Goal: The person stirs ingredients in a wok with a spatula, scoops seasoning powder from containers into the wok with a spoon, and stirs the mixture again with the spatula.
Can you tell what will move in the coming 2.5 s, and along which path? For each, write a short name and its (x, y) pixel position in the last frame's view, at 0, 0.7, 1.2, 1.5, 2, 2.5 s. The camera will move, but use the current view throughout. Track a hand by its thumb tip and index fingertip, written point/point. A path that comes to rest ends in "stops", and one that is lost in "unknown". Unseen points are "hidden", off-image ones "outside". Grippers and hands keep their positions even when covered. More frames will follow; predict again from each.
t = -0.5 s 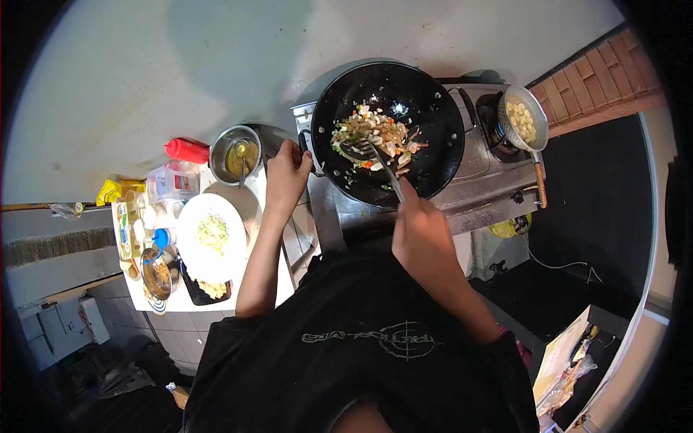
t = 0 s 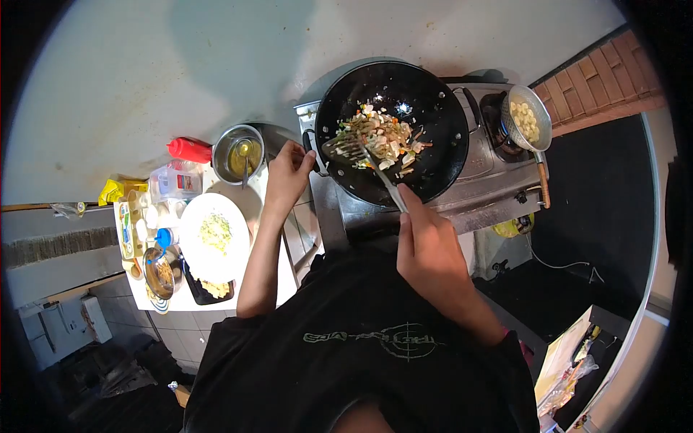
metal slotted spatula: (371, 162) (408, 167) (419, 159) (421, 172) (409, 119) (378, 115)
right hand: (406, 220)/(411, 183) (427, 213)/(425, 177) (453, 196)/(442, 165) (459, 204)/(442, 177) (438, 118)/(439, 118) (412, 108)/(403, 102)

